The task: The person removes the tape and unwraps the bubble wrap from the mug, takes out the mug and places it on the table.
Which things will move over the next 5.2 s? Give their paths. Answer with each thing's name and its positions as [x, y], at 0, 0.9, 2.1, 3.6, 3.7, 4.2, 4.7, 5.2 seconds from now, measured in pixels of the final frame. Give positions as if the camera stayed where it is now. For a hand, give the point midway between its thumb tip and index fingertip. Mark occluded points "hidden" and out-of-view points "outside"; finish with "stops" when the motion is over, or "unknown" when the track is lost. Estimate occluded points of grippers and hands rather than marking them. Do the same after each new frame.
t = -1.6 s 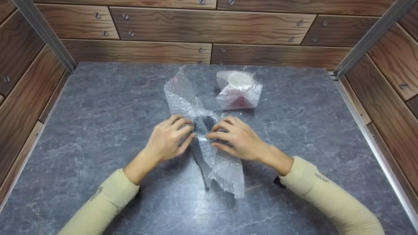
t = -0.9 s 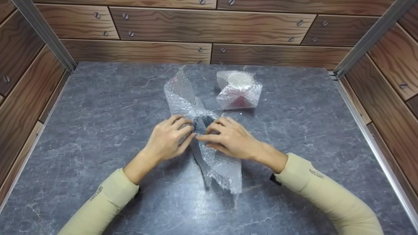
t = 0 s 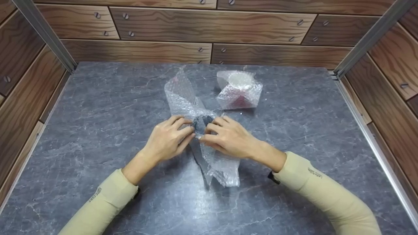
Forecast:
black mug: [202, 127] [204, 128] [201, 129] [187, 130] [185, 130] [178, 129] [173, 130] [171, 130]
clear bubble wrap sheet: [204, 136] [205, 137] [208, 139] [198, 145] [198, 145] [195, 145] stops
left hand: [201, 135] [202, 137] [204, 141] [183, 141] [181, 141] [175, 140] [169, 140] [168, 140]
right hand: [209, 144] [218, 142] [227, 141] [230, 141] [231, 142] [235, 142] [239, 140] [240, 141]

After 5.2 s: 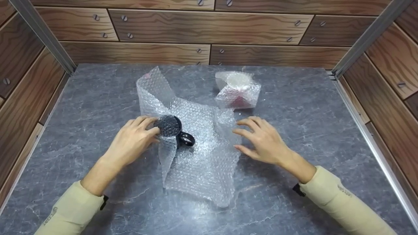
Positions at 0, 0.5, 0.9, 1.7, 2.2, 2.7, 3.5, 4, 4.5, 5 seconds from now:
left hand: [167, 140] [166, 140] [166, 140] [173, 142] [183, 142] [182, 141] [172, 140] [164, 138] [150, 140] [144, 138]
right hand: [239, 141] [238, 144] [237, 145] [238, 149] [237, 150] [237, 151] [237, 151] [236, 153] stops

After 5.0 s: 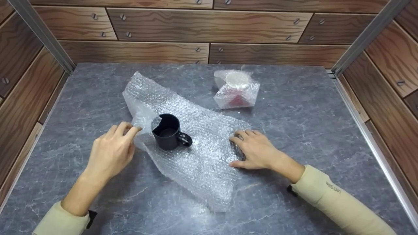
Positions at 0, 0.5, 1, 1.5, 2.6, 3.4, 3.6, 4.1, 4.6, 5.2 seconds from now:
clear bubble wrap sheet: [184, 144] [184, 144] [182, 145] [180, 144] [174, 144] [173, 144] [173, 144] [169, 143] stops
left hand: [143, 137] [146, 142] [142, 136] [127, 134] [119, 152] [122, 155] [122, 156] [136, 155] [154, 161] [167, 164]
right hand: [235, 153] [235, 153] [235, 153] [235, 153] [235, 153] [234, 153] [235, 153] [234, 152] [226, 144] [206, 141]

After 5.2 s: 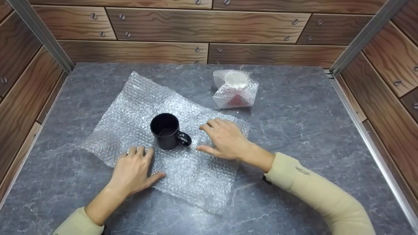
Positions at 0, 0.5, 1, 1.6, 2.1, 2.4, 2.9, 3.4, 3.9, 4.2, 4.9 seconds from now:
black mug: [166, 131] [166, 131] [166, 131] [167, 131] [168, 133] [172, 135] [182, 135] [197, 135] [215, 133] [227, 131] [256, 122]
clear bubble wrap sheet: [168, 142] [168, 142] [168, 142] [168, 142] [168, 142] [168, 142] [168, 142] [168, 142] [168, 143] [166, 140] [160, 136]
left hand: [166, 163] [167, 163] [167, 164] [167, 163] [167, 163] [167, 164] [167, 163] [167, 163] [166, 164] [163, 162] [157, 157]
right hand: [205, 140] [195, 141] [190, 141] [192, 138] [195, 139] [199, 139] [210, 141] [224, 142] [244, 140] [253, 138] [280, 131]

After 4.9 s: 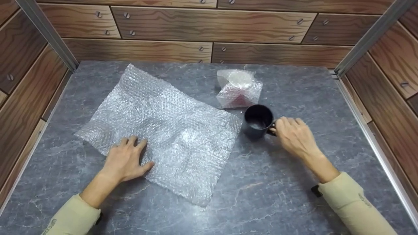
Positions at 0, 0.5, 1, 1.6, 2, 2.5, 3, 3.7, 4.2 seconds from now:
black mug: [257, 121] [277, 119] [298, 111] [308, 106] [310, 107] [312, 108] [314, 110] [319, 104] [319, 104]
right hand: [282, 131] [299, 128] [319, 122] [328, 114] [330, 115] [333, 117] [334, 121] [334, 122] [319, 124]

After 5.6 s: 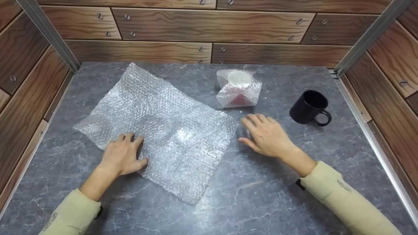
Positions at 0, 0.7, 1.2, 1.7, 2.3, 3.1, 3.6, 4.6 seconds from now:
clear bubble wrap sheet: [159, 130] [159, 130] [158, 131] [156, 131] [154, 130] [153, 129] [150, 126] [147, 120]
left hand: [153, 149] [153, 149] [152, 148] [151, 146] [148, 144] [144, 140] [157, 141] [177, 146]
right hand: [245, 132] [230, 132] [227, 137] [225, 141] [223, 146] [216, 151] [211, 153] [199, 157]

